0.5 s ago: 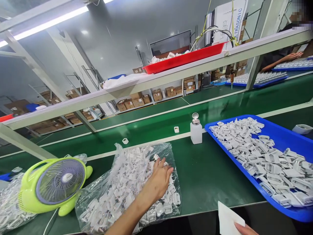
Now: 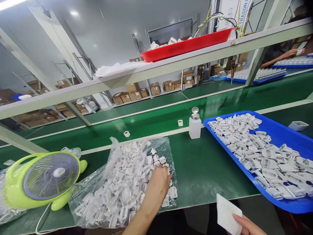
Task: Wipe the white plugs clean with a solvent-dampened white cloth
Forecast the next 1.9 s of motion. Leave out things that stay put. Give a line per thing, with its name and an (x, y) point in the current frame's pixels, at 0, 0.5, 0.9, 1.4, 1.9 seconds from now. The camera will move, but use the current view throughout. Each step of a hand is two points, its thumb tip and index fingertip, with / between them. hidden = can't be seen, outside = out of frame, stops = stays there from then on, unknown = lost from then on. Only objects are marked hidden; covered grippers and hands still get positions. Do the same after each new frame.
white cloth: hidden hidden (239, 187) (210, 187) (209, 182)
white two-pin plug: (166, 168) (197, 175) (206, 184) (203, 184) (204, 186)
left hand: (168, 174)/(169, 175) (194, 176)/(196, 174) (204, 190)/(202, 171) (200, 186)/(209, 180) (198, 188)/(209, 183)

